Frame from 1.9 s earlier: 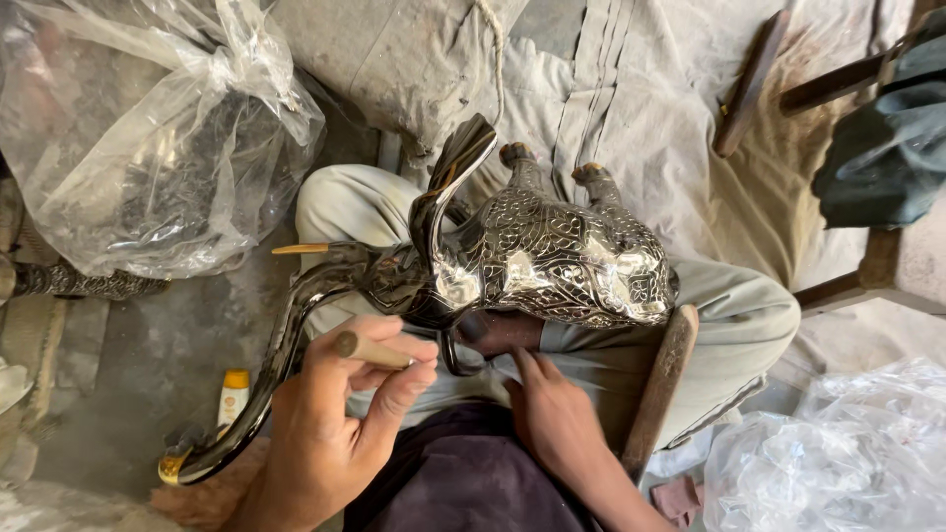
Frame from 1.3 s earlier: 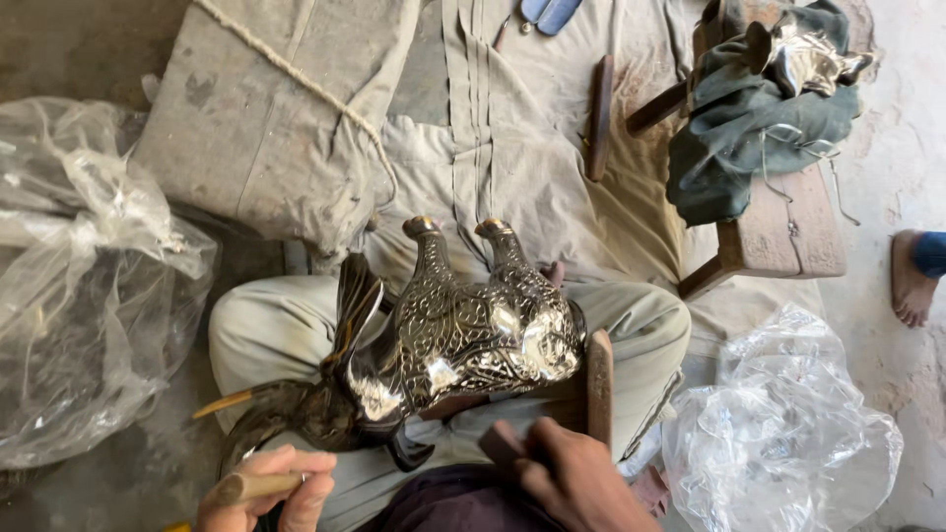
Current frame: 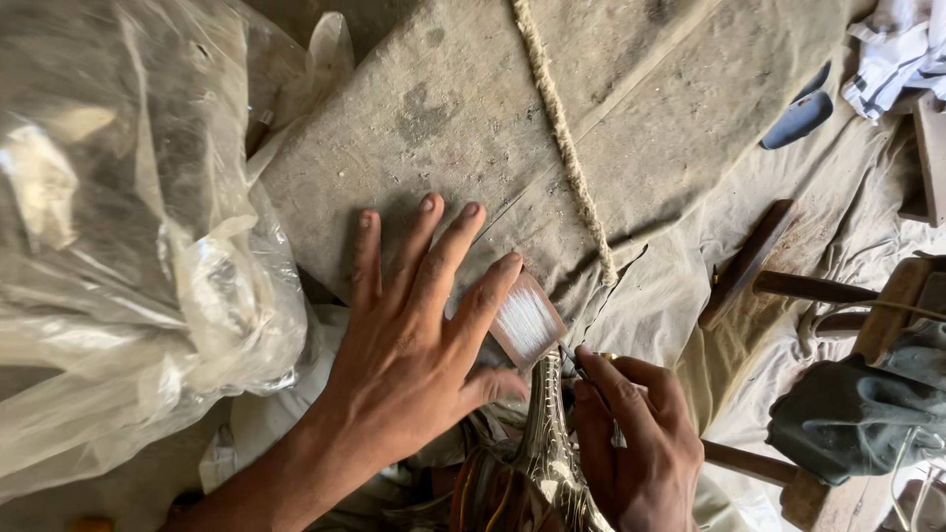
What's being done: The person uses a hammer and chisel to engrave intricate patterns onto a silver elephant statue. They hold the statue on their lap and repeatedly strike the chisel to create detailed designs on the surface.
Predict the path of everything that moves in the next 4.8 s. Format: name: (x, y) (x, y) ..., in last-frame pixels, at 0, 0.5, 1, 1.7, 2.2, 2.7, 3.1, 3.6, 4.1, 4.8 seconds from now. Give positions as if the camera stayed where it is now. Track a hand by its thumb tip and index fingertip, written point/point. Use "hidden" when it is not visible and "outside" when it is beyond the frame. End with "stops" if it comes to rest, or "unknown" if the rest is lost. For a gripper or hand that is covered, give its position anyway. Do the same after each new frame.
small metal chisel: (576, 365) (574, 357) (567, 362) (562, 355) (537, 313) (546, 348) (537, 317) (556, 357) (536, 317) (546, 329)
rectangular sharpening stone: (522, 319) (533, 308) (531, 304) (529, 306) (516, 300) (527, 295) stops
left hand: (524, 387)/(503, 255) (534, 376)/(510, 266) (530, 363)/(510, 259) (537, 370)/(510, 263) (522, 356)/(500, 263) (513, 311)/(506, 259) (511, 302)/(510, 266) stops
right hand: (581, 388)/(588, 349) (579, 403)/(585, 361) (570, 392)/(566, 367) (576, 374)/(580, 352) (554, 338)/(551, 331) (562, 349)/(558, 338) (561, 348)/(558, 337) (571, 360)/(569, 347) (558, 344)/(559, 338) (566, 356)/(566, 349)

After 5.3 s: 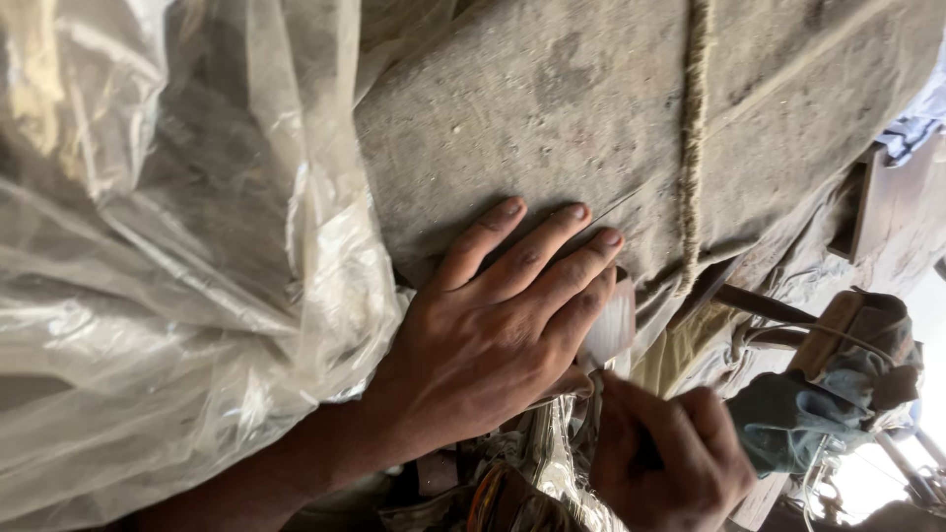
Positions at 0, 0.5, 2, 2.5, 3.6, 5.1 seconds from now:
small metal chisel: (599, 368) (599, 326) (597, 362) (596, 331) (597, 351) (604, 347)
rectangular sharpening stone: (610, 321) (610, 313) (608, 293) stops
left hand: (593, 330)/(589, 273) (593, 305)/(597, 267) (596, 370)/(592, 251) (605, 311)/(594, 262) (587, 262)/(570, 269) (602, 275)/(578, 281)
right hand: (616, 369)/(620, 357) (617, 358)/(618, 345) (608, 390)/(615, 359) (608, 364)/(618, 346) (607, 354)/(612, 346) (621, 361)/(625, 347)

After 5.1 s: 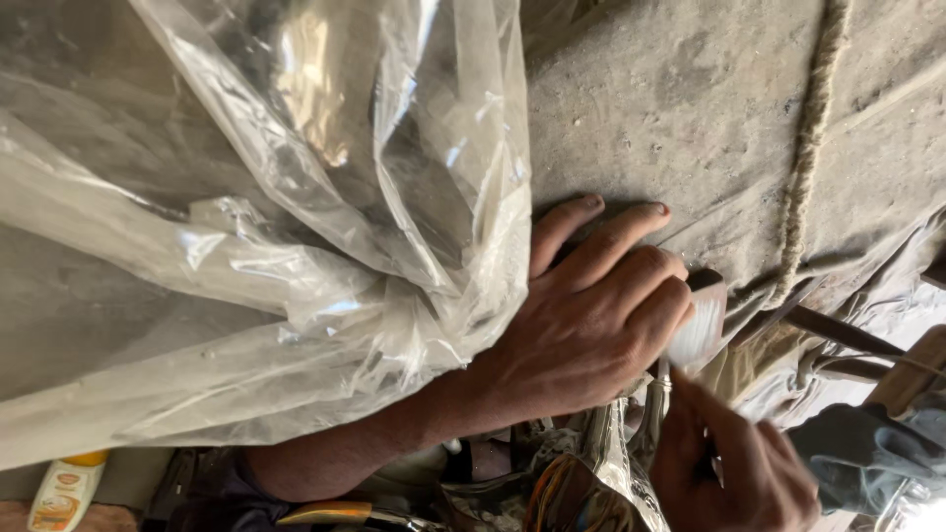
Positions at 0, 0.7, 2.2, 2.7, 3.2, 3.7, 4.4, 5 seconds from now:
small metal chisel: (673, 369) (675, 388) (664, 409) (662, 398) (671, 373) (676, 376) (679, 372) (680, 367)
rectangular sharpening stone: (698, 321) (701, 332) (695, 318) (705, 306) (708, 298) (717, 302) (714, 318) (709, 310)
left hand: (689, 298)/(661, 302) (689, 298)/(659, 303) (680, 303)/(647, 287) (683, 294)/(653, 284) (690, 296)/(651, 282) (691, 292)/(656, 292) (696, 295)/(661, 295) (691, 309)/(666, 298)
right hand: (690, 386)/(694, 372) (686, 379)/(692, 365) (661, 426)/(673, 398) (656, 415)/(682, 387) (681, 405)/(688, 382) (689, 388)/(705, 385) (698, 366)/(710, 359) (698, 359)/(713, 353)

